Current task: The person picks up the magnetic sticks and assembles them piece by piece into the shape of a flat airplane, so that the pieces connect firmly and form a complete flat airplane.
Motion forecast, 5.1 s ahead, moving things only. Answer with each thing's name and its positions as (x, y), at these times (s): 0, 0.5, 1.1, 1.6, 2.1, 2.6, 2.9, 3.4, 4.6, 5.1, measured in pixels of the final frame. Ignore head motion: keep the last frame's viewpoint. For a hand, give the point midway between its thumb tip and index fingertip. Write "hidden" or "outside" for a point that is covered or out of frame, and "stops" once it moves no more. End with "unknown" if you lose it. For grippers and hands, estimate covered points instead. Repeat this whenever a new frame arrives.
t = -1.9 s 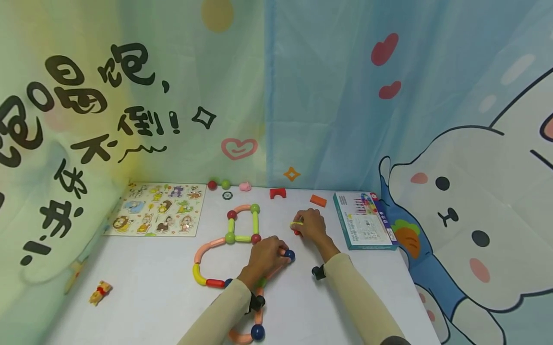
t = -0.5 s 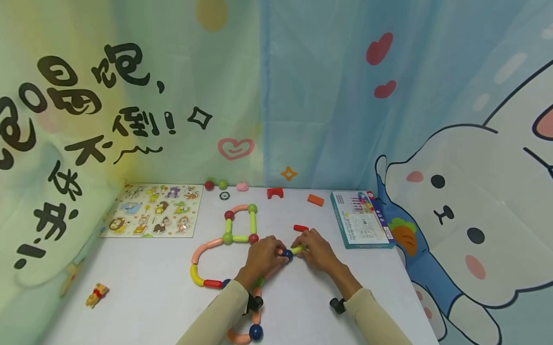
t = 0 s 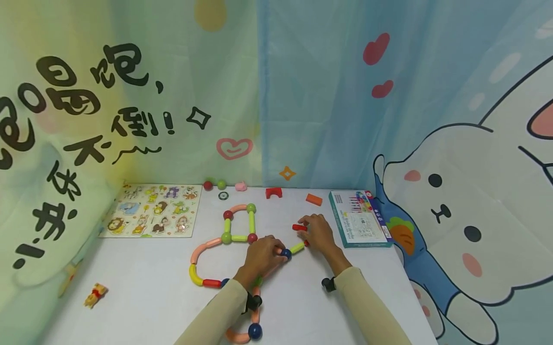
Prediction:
short red magnetic stick: (299, 227) (302, 229) (297, 264) stops
green magnetic ball: (221, 184) (221, 184) (221, 184) (221, 184) (221, 184) (221, 184) (221, 184) hidden (228, 189) (244, 195)
left hand: (292, 251) (293, 251) (292, 251) (292, 251) (292, 251) (289, 246) (266, 215) (238, 188) (231, 191) (246, 199)
right hand: (304, 226) (306, 229) (301, 263) (303, 257) (300, 258) (300, 260) stops

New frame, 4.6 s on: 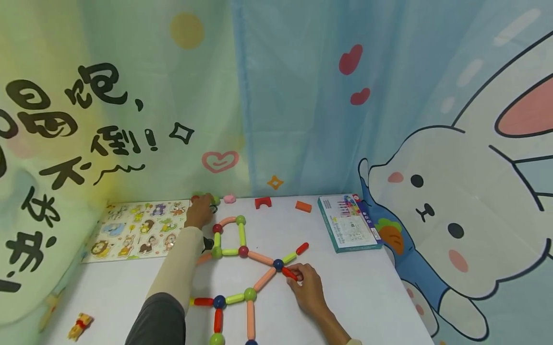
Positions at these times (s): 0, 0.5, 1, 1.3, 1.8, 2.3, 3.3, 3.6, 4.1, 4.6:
green magnetic ball: (216, 200) (233, 206) (251, 212) (277, 234) (280, 244) (282, 245) (300, 243) (297, 248) stops
left hand: (220, 203) (235, 209) (263, 212) (288, 231) (290, 243) (291, 244) (294, 258) (293, 255) (282, 245) (226, 205)
right hand: (293, 271) (293, 271) (294, 271) (294, 271) (306, 249) (307, 238) (304, 241) (303, 245) (302, 254) (296, 272)

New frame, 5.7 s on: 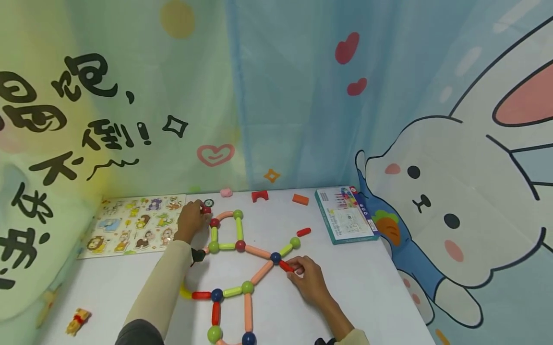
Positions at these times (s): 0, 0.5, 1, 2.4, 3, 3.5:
red magnetic ball: (206, 210) (265, 232) (270, 241) (302, 271) stops
left hand: (218, 210) (272, 231) (276, 239) (292, 262) stops
right hand: (294, 266) (294, 265) (293, 258) (305, 266) (303, 267) (307, 232)

